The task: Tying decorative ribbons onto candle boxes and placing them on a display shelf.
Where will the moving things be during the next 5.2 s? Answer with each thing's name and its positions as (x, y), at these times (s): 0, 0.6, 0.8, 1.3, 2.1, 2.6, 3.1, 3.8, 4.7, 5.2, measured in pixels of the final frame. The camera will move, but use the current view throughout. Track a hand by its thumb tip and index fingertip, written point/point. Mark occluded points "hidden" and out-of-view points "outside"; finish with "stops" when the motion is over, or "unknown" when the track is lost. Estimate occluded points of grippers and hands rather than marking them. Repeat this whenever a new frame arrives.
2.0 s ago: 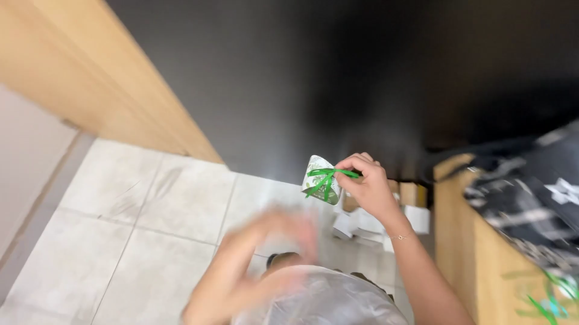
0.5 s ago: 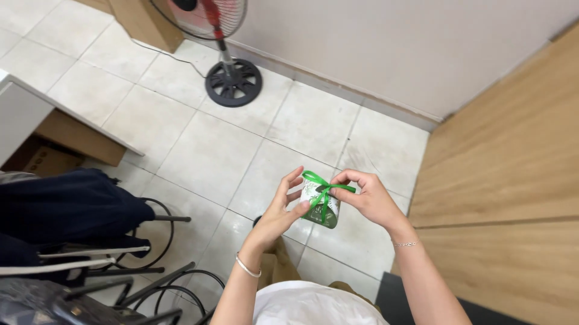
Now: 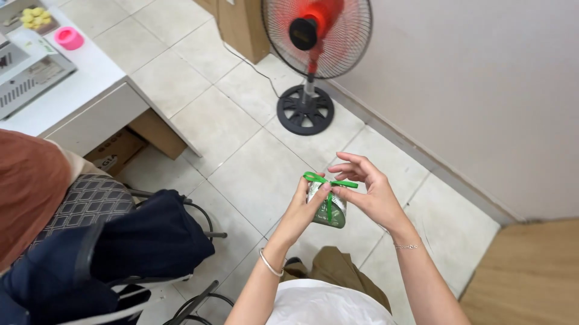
leaf-patterned candle box: (327, 203) (271, 68) (247, 50) outside outside outside outside outside outside outside
left hand: (325, 185)/(324, 176) (254, 47)/(257, 50) (233, 29)/(233, 34) outside outside outside outside outside outside outside
right hand: (334, 189)/(336, 158) (269, 48)/(267, 36) (247, 30)/(244, 22) outside outside outside outside outside outside outside

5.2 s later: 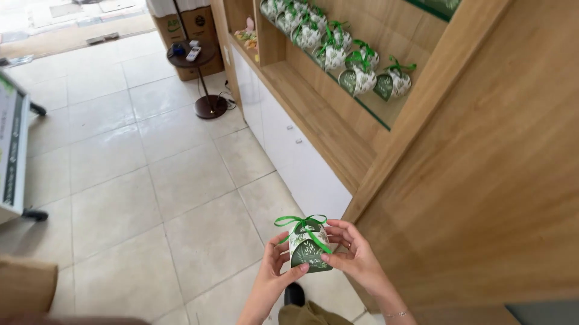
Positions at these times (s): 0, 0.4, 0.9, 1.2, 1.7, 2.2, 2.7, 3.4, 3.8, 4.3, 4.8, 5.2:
leaf-patterned candle box: (309, 246) (335, 149) (373, 113) (381, 116) (385, 115) (386, 113) (386, 113) hidden hidden hidden hidden hidden
left hand: (307, 268)/(290, 234) (326, 160)/(323, 142) (359, 115)/(363, 105) (367, 115)/(371, 109) (369, 117)/(368, 115) (365, 114)/(366, 117) (345, 175)/(348, 174) (386, 323)/outside outside outside outside unknown
right hand: (323, 257)/(325, 225) (343, 161)/(351, 144) (366, 121)/(387, 109) (373, 128)/(394, 120) (373, 121)/(397, 112) (367, 117)/(397, 108) (353, 164)/(375, 161) outside outside outside unknown

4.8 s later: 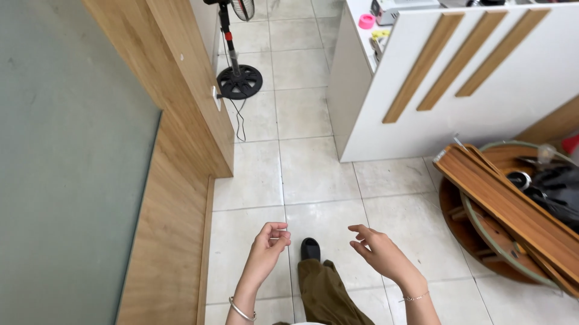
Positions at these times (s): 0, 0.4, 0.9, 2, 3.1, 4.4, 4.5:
left hand: (285, 235)/(286, 227) (288, 132)/(289, 129) (284, 59)/(284, 59) outside outside outside outside
right hand: (350, 242)/(349, 231) (346, 122)/(345, 118) (326, 54)/(326, 53) outside outside outside outside

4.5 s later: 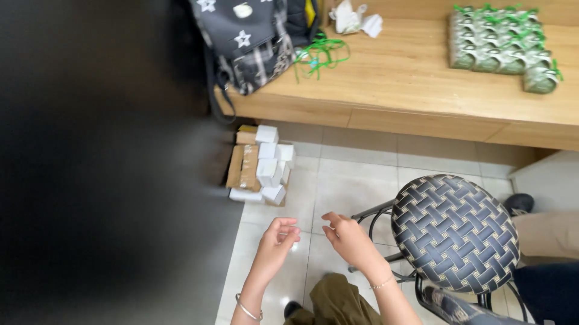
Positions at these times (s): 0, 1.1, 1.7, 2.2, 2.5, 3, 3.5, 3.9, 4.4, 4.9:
leaf-patterned candle box: (462, 59) (462, 59) (462, 59) (462, 59) (461, 56) (389, 46) (379, 43) stops
green ribbon: hidden hidden hidden hidden hidden hidden (329, 55) (345, 45) (402, 40) (410, 50)
left hand: (297, 231)/(297, 222) (367, 76)/(369, 78) (365, 81)/(365, 82) (375, 72)/(374, 72) (384, 72)/(381, 74) (352, 73)/(341, 65) (344, 67)/(336, 60) (365, 44)/(362, 45) (387, 48)/(382, 50) (381, 57)/(376, 59)
right hand: (324, 228)/(324, 218) (409, 83)/(413, 81) (446, 63)/(449, 63) (478, 46)/(479, 40) (469, 51)/(471, 49) (396, 42)/(396, 40) (395, 54)/(393, 50) (391, 48)/(390, 49) (417, 24)/(410, 24) (443, 32)/(434, 33)

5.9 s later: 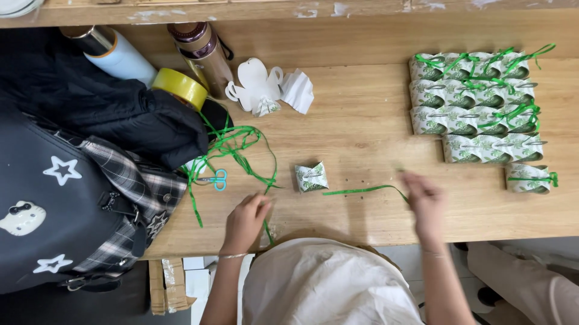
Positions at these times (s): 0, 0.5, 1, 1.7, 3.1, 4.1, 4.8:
leaf-patterned candle box: (311, 177) (315, 179) (315, 187) (321, 194) stops
green ribbon: (371, 189) (364, 192) (361, 193) (320, 191) (331, 184) (321, 198) (325, 190)
left hand: (270, 206)/(266, 203) (309, 174)/(311, 170) (309, 189)/(314, 181) (242, 176)/(243, 176) (328, 185)/(327, 181) (321, 187)/(320, 186) (296, 189)/(299, 185)
right hand: (408, 176)/(399, 172) (330, 185)/(326, 185) (321, 190)/(316, 189) (366, 207)/(364, 212) (335, 190)/(332, 186) (332, 195)/(330, 189) (362, 187)/(361, 189)

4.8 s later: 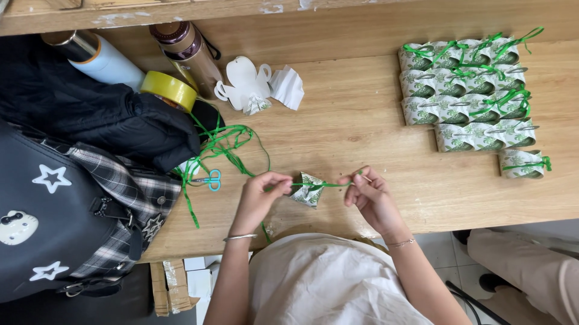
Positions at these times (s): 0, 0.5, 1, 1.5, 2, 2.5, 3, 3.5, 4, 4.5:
leaf-patterned candle box: (308, 190) (308, 190) (308, 190) (308, 190) (308, 190) (299, 179) (300, 179) (302, 175) (304, 173) (306, 171)
green ribbon: (317, 185) (312, 198) (309, 195) (309, 193) (304, 175) stops
left hand: (289, 185)/(292, 181) (245, 197)/(247, 193) (245, 226)/(246, 221) (264, 250)/(264, 247) (238, 227)/(238, 226) (306, 199)/(293, 181) (298, 180)/(292, 178) (300, 185)/(297, 179) stops
right hand: (353, 180)/(352, 182) (366, 189)/(367, 192) (361, 155)/(363, 158) (329, 125)/(332, 129) (346, 122)/(350, 125) (315, 176)/(308, 159) (303, 184)/(305, 174) (307, 182)/(314, 182) stops

